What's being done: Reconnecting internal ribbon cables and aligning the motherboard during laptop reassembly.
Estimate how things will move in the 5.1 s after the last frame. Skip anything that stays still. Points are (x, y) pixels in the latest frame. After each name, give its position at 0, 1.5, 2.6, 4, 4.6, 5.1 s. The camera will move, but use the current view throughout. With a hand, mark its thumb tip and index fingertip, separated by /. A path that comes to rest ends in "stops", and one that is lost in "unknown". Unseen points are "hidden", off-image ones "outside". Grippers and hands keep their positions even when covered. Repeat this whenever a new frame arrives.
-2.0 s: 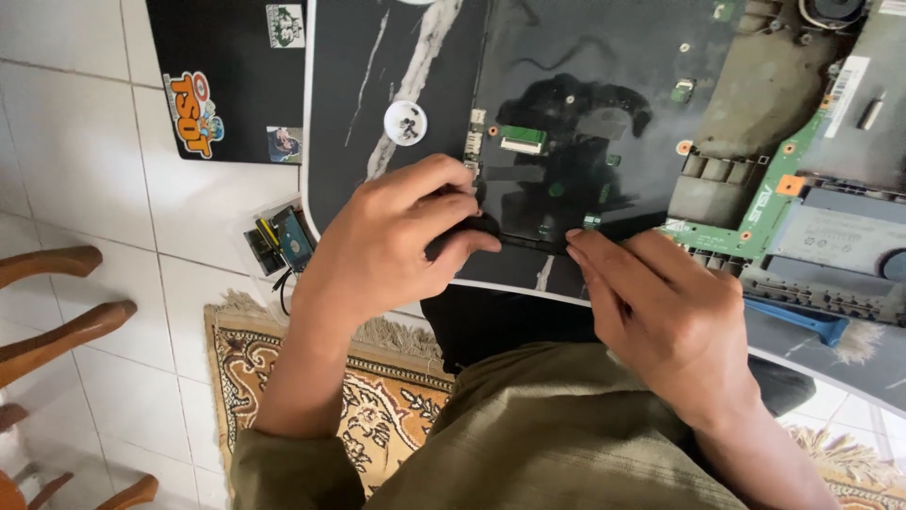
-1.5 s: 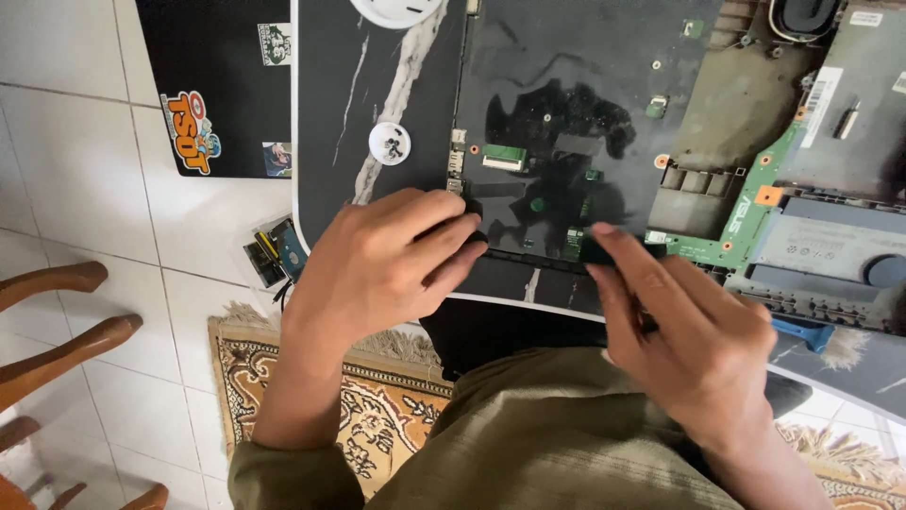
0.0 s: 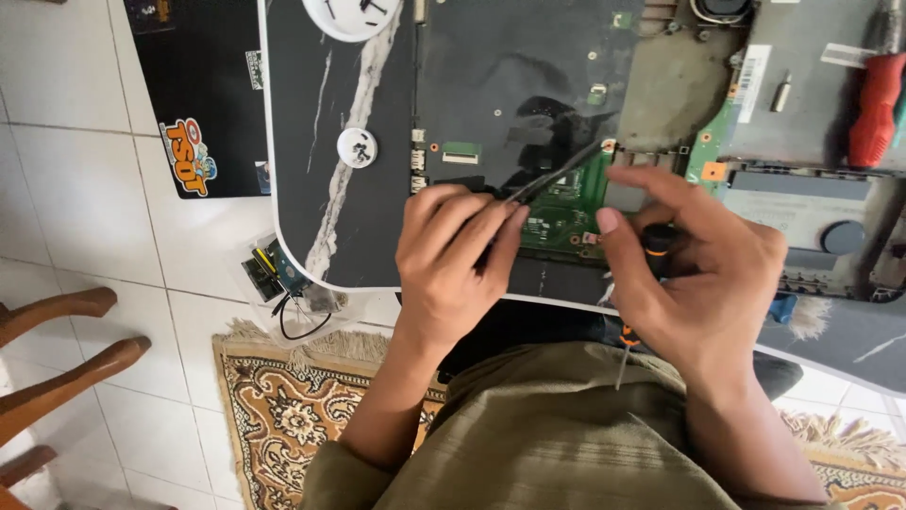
black and orange screwdriver: (637, 305) (641, 314) (647, 322) (653, 320) (646, 311) (645, 312)
left hand: (524, 207)/(516, 211) (551, 204)/(546, 199) (524, 201)/(555, 177) (553, 201)/(558, 183) (559, 215)/(529, 161) (589, 246)/(533, 157)
right hand: (607, 212)/(617, 176) (601, 220)/(589, 195) (602, 225)/(591, 193) (621, 235)/(590, 209) (622, 228)/(590, 202) (623, 230)/(608, 193)

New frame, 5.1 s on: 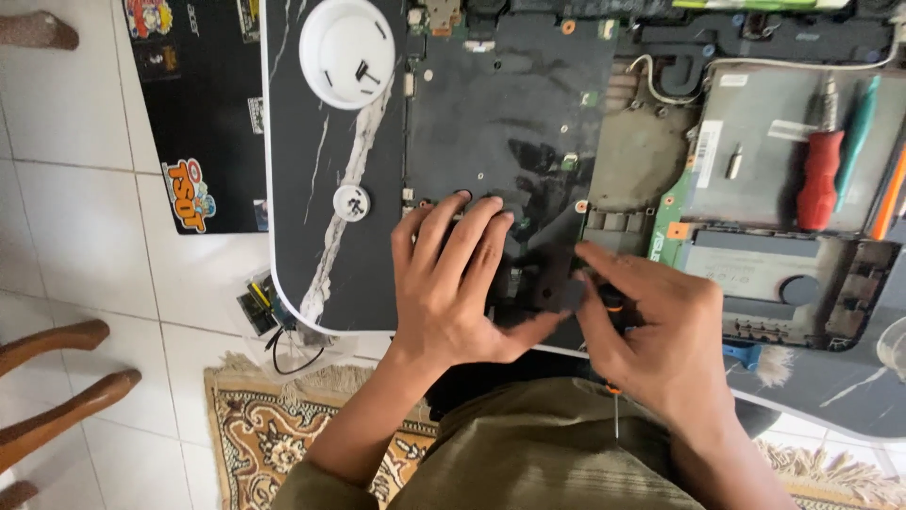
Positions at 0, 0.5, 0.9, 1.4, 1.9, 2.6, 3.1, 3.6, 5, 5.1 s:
laptop motherboard with black insulating film: (522, 170) (522, 172) (523, 172) (522, 173) (524, 173) (534, 174) (525, 169) (518, 169) (512, 150) (513, 150)
black and orange screwdriver: (613, 363) (631, 330) (627, 326) (623, 324) (624, 323) (632, 333) (635, 274) stops
left hand: (559, 304)/(508, 221) (557, 286)/(522, 206) (550, 275)/(522, 211) (535, 270)/(517, 214) (579, 358)/(526, 207) (595, 118)/(533, 38) (501, 65)/(476, 37) (463, 65)/(454, 29) (432, 32)/(430, 12) (430, 35)/(433, 12)
right hand: (592, 285)/(577, 251) (605, 222)/(598, 189) (596, 218)/(590, 193) (599, 221)/(591, 184) (599, 225)/(593, 182) (591, 223)/(591, 196) (598, 158)/(594, 175) (592, 161)/(591, 173) (593, 184)/(600, 185) (593, 185)/(600, 188)

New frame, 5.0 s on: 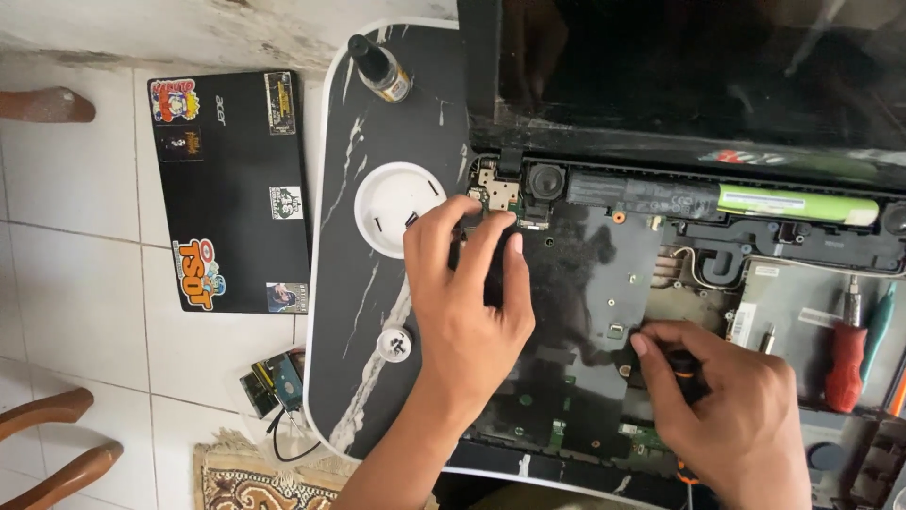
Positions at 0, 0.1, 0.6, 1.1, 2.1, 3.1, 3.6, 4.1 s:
laptop motherboard with black insulating film: (572, 326) (572, 325) (572, 323) (573, 322) (574, 322) (579, 326) (592, 334) (596, 340)
black and orange screwdriver: (687, 448) (685, 449) (687, 445) (691, 440) (679, 448) (707, 480) outside outside
left hand: (511, 235)/(511, 220) (508, 235)/(514, 219) (506, 240)/(497, 216) (505, 237)/(499, 211) (536, 246)/(546, 218) (542, 248)/(533, 222) (564, 256)/(545, 234) (548, 247)/(534, 272)
right hand: (641, 346)/(645, 341) (641, 347)/(643, 342) (645, 347)/(646, 342) (645, 353)/(649, 347) (642, 347)/(646, 338) (644, 386)/(649, 369) (705, 418)/(727, 386) (723, 419)/(746, 402)

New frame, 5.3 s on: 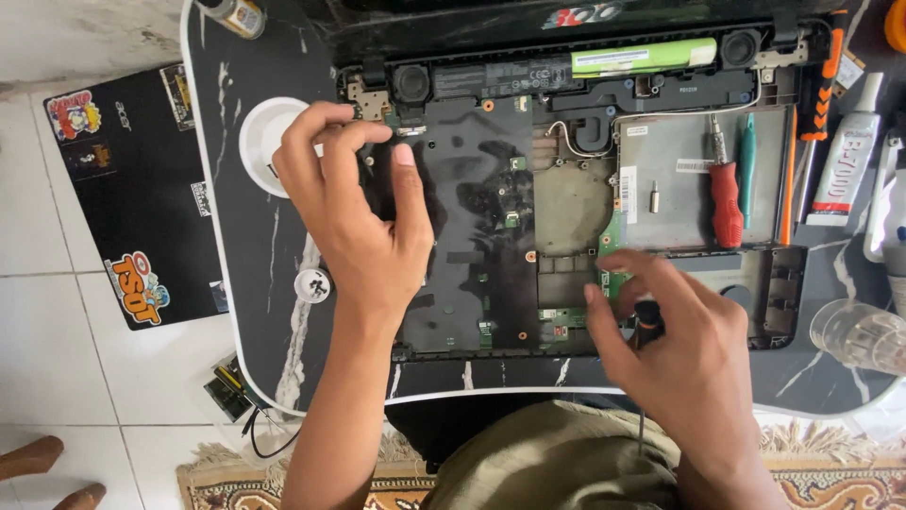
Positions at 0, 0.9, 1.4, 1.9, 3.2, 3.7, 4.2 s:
laptop motherboard with black insulating film: (480, 225) (466, 242) (463, 245) stops
black and orange screwdriver: (644, 380) (599, 417) (591, 412) (575, 411) (572, 415) hidden hidden
left hand: (393, 144)/(389, 138) (516, 385)/(471, 351) (481, 380)/(430, 379) (437, 372)/(426, 364) (430, 354)/(440, 353) (444, 358)/(436, 355) (422, 364)/(409, 356)
right hand: (595, 290)/(604, 270) (532, 335)/(538, 332) (530, 323)/(540, 344) (522, 321)/(530, 344) (504, 351)/(491, 339) (498, 356)/(487, 351) (490, 352)/(490, 361)

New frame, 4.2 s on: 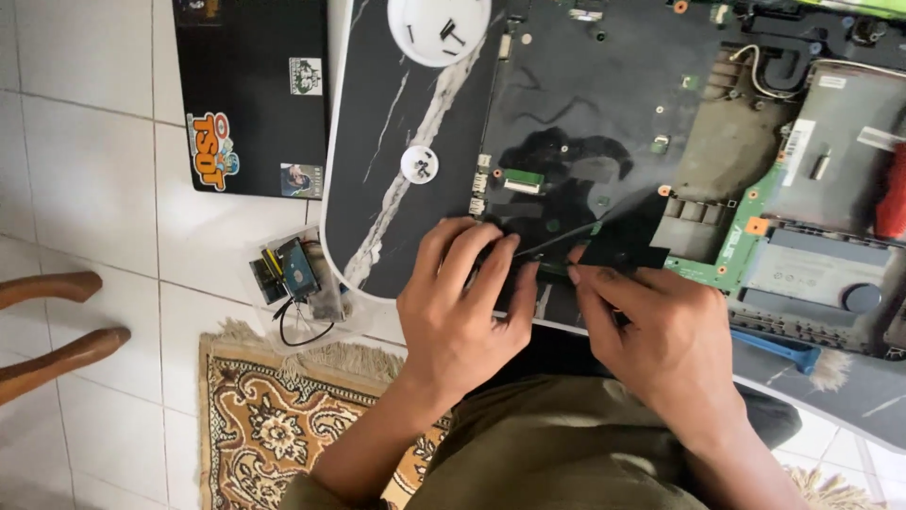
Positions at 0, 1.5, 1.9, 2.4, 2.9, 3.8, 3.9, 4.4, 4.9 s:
left hand: (527, 256)/(516, 244) (483, 245)/(483, 243) (490, 244)/(481, 240) (462, 225)/(458, 236) (474, 232)/(460, 240) (485, 242)/(482, 238) (482, 242)/(488, 235) (483, 269)/(467, 221) (484, 268)/(466, 229)
right hand: (585, 274)/(580, 285) (562, 272)/(544, 272) (557, 267)/(545, 272) (539, 264)/(549, 266) (541, 264)/(550, 268) (534, 254)/(532, 238) (539, 252)/(527, 257) (541, 264)/(506, 256) (511, 256)/(512, 259)

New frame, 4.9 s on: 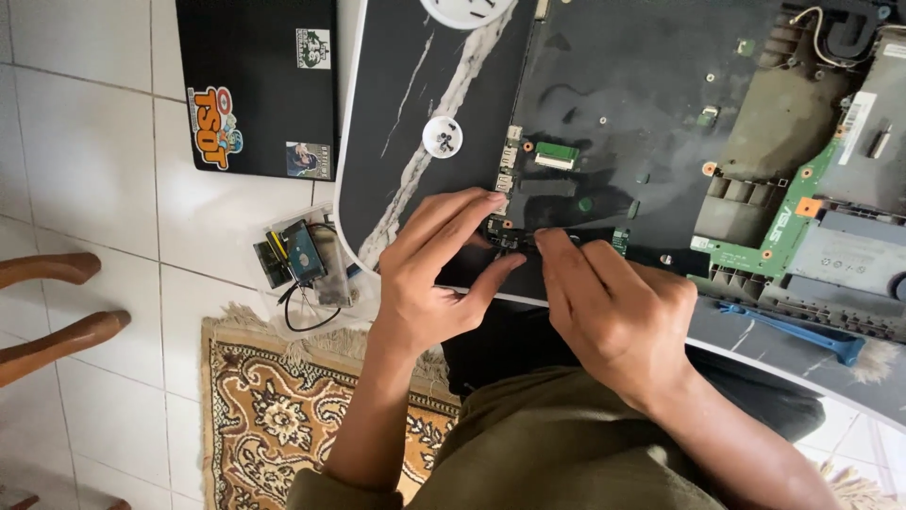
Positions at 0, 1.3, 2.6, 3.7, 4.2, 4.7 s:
left hand: (517, 248)/(502, 205) (524, 248)/(523, 208) (511, 229)/(491, 234) (491, 234)/(506, 209) (507, 235)/(506, 213) (515, 233)/(503, 228)
right hand: (545, 236)/(546, 239) (561, 254)/(544, 221) (534, 228)/(536, 228) (533, 226)/(528, 231) (516, 232)/(531, 235) (570, 226)/(533, 228)

